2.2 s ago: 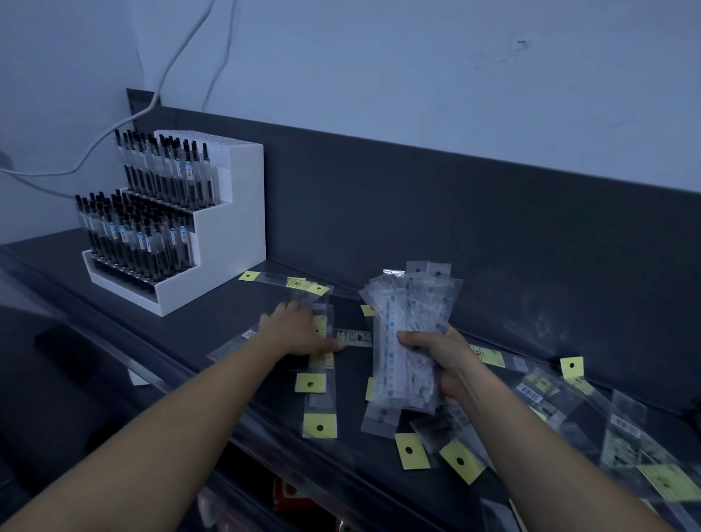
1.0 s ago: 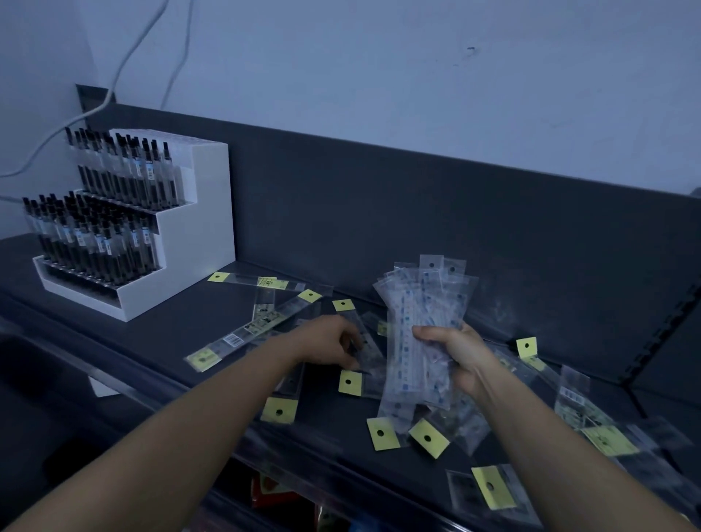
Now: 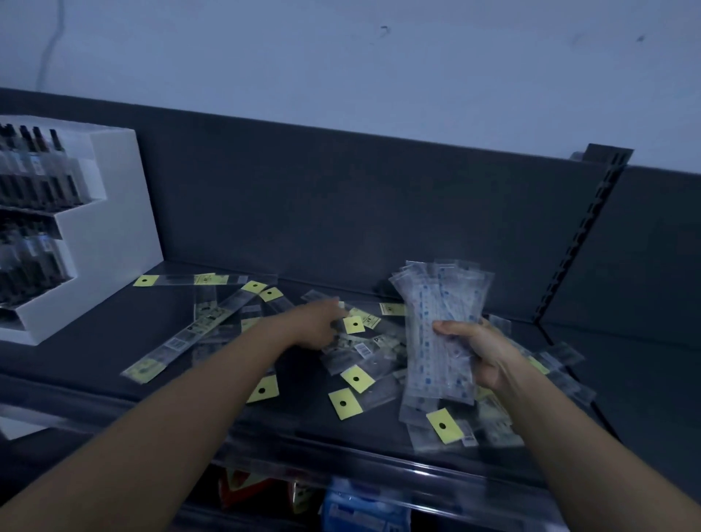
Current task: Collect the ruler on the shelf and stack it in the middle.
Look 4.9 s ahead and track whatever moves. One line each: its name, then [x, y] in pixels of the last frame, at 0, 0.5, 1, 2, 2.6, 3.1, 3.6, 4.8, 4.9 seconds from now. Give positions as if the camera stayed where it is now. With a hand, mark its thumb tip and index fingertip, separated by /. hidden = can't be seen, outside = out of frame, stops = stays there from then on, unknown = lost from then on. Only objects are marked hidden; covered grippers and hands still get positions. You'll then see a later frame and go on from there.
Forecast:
bundle of clear blue-printed rulers: [440, 337] [479, 348] [532, 365] [572, 364] [598, 382] [625, 380] [644, 389] outside outside
bunch of yellow-tagged packaged rulers: [345, 351] [346, 350] [323, 343] [320, 337] [320, 332] [317, 333] [323, 334] [341, 328] [341, 328]
left hand: [337, 329]/[350, 307] [355, 377]/[372, 324] [339, 334]/[352, 322] [452, 363]/[450, 353] [482, 400]/[478, 392] [455, 348]/[435, 314] [520, 395]/[489, 391] outside outside
right hand: [430, 330]/[429, 320] [464, 341]/[462, 327] [506, 357]/[496, 336] [547, 354]/[534, 335] [572, 368]/[562, 353] [594, 367]/[592, 348] [614, 376]/[611, 360] outside outside

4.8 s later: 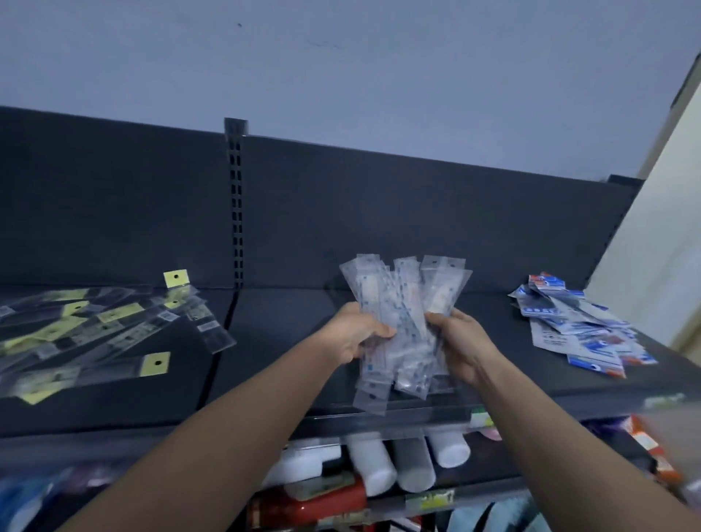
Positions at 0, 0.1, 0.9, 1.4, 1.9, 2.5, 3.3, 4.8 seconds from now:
bundle of clear blue-printed rulers: [404, 327] [427, 328] [467, 326] [472, 334] [476, 322] hidden hidden hidden
bunch of yellow-tagged packaged rulers: [93, 335] [93, 335] [93, 335] [93, 335] [93, 335] [93, 335] [25, 335] [84, 345]
left hand: [395, 336]/[393, 323] [414, 335]/[407, 323] [451, 332]/[436, 319] [431, 329]/[411, 314] [291, 351]/[275, 341] outside [9, 366]/outside outside
right hand: [421, 321]/[418, 316] [452, 325]/[460, 325] [470, 326]/[473, 311] [471, 320]/[469, 301] [362, 338]/[353, 308] [153, 372]/[179, 349] [70, 344]/[112, 302] outside

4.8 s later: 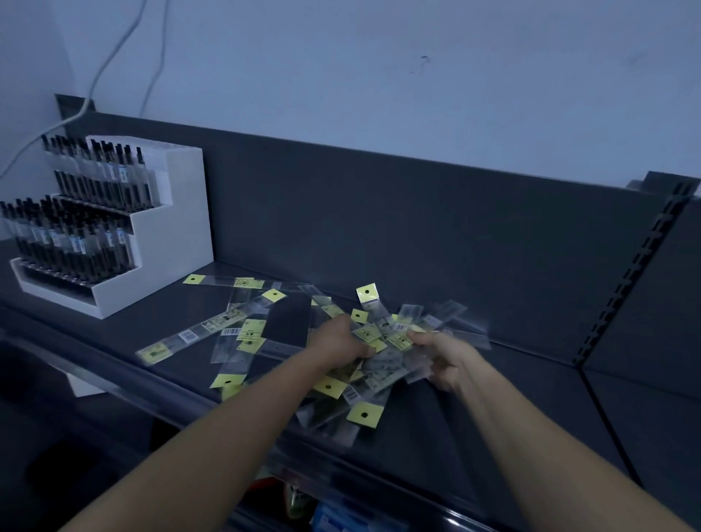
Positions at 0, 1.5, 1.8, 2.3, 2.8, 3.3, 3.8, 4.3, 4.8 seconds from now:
bunch of yellow-tagged packaged rulers: [356, 351] [346, 358] [352, 352] [353, 364] [355, 367] [355, 366] [368, 361] [386, 329] [411, 335]
left hand: [375, 350]/[359, 332] [325, 341]/[296, 324] [331, 341]/[318, 317] [334, 338]/[307, 295] [332, 337]/[292, 327] [325, 374]/[299, 337] [345, 375]/[330, 352] [386, 335]/[356, 303] [428, 332]/[371, 300]
right hand: [399, 339]/[401, 343] [383, 339]/[384, 339] [400, 330]/[398, 311] [396, 317]/[430, 316] [390, 352]/[419, 345] [400, 363]/[403, 355] [395, 354]/[400, 354] [428, 308]/[434, 298] [472, 325]/[475, 311]

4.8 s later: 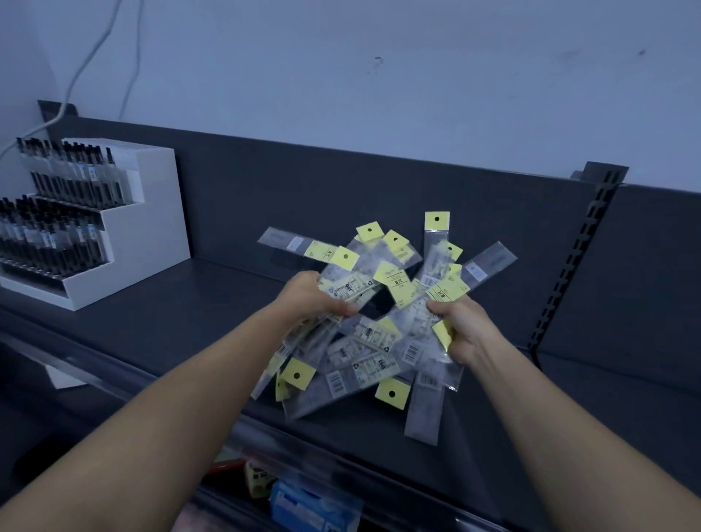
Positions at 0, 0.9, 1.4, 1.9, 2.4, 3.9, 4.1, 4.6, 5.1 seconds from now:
bunch of yellow-tagged packaged rulers: [375, 324] [360, 357] [359, 357] [369, 357] [374, 352] [384, 355] [386, 343] [399, 337] [421, 326]
single yellow-tagged packaged ruler: hidden hidden [387, 402] [399, 424] [405, 417] [422, 409] [424, 399] [431, 387] [453, 370]
left hand: [370, 313]/[330, 288] [324, 340]/[293, 307] [329, 347]/[315, 325] [342, 387]/[335, 345] [349, 386]/[345, 358] [362, 382]/[361, 350] [367, 369]/[365, 336] [374, 366]/[373, 331] [395, 349]/[401, 320]
right hand: [422, 310]/[426, 297] [417, 351]/[419, 347] [395, 352]/[396, 349] [395, 352]/[396, 347] [395, 341]/[396, 332] [399, 353]/[427, 344] [408, 344]/[423, 352] [418, 342]/[424, 335] [442, 317]/[469, 316]

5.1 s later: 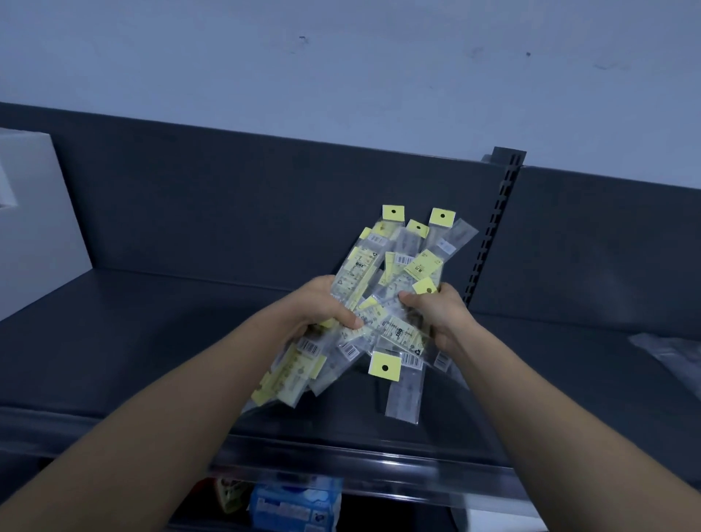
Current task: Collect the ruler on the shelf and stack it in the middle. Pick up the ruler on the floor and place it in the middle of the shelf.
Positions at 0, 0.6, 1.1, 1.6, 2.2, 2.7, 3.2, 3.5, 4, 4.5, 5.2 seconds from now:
bunch of yellow-tagged packaged rulers: [378, 307] [373, 352] [373, 351] [376, 352] [386, 344] [440, 333] [517, 360] [554, 370] [576, 381] stops
single yellow-tagged packaged ruler: [412, 342] [391, 385] [394, 393] [400, 396] [409, 395] [458, 435] hidden hidden hidden hidden outside
left hand: [359, 333]/[358, 304] [348, 399]/[326, 355] [346, 397]/[330, 363] [350, 405]/[336, 370] [360, 391]/[350, 357] [422, 376]/[407, 345] [533, 396]/[505, 366] [559, 391]/[534, 353] [555, 376]/[544, 357] [588, 439]/[580, 415] outside
right hand: [396, 296]/[417, 291] [388, 350]/[394, 342] [389, 350]/[394, 343] [389, 351]/[397, 342] [401, 340]/[411, 332] [460, 320]/[467, 315] [535, 341]/[532, 336] [585, 353]/[578, 347] [614, 379]/[609, 342] [652, 456]/[640, 414] outside

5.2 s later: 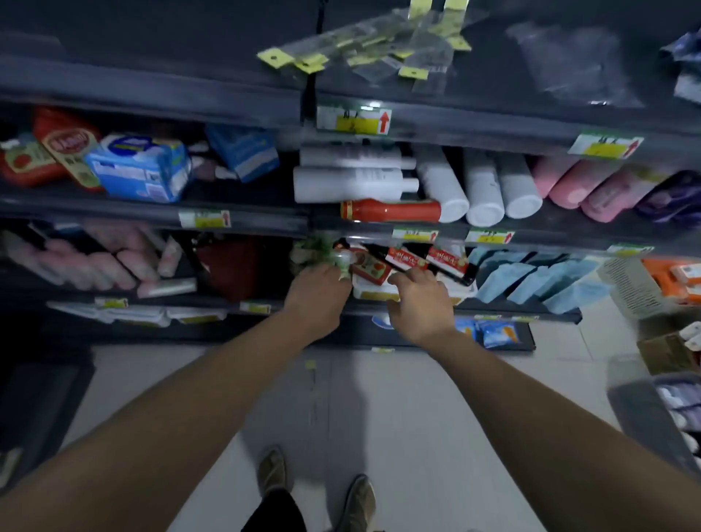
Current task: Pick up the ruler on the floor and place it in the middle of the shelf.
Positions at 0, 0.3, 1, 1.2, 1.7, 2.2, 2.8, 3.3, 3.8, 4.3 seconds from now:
single yellow-tagged packaged ruler: [311, 386] [311, 386] [311, 386] [311, 386] [313, 388] [331, 389] [333, 383] [344, 324] [395, 178] outside
left hand: [332, 298]/[342, 279] [314, 356]/[322, 341] [304, 418]/[307, 412] [306, 422]/[307, 417] [318, 416]/[307, 418] [316, 421]/[313, 424] [307, 433]/[304, 423] [304, 376]/[297, 366] [317, 250]/[310, 245] [347, 40]/[341, 35]
right hand: [391, 299]/[391, 275] [363, 355]/[366, 339] [327, 417]/[329, 408] [322, 420]/[324, 412] [325, 422]/[327, 419] [326, 415]/[328, 412] [329, 387]/[332, 399] [339, 317]/[345, 334] [388, 166]/[394, 195] outside

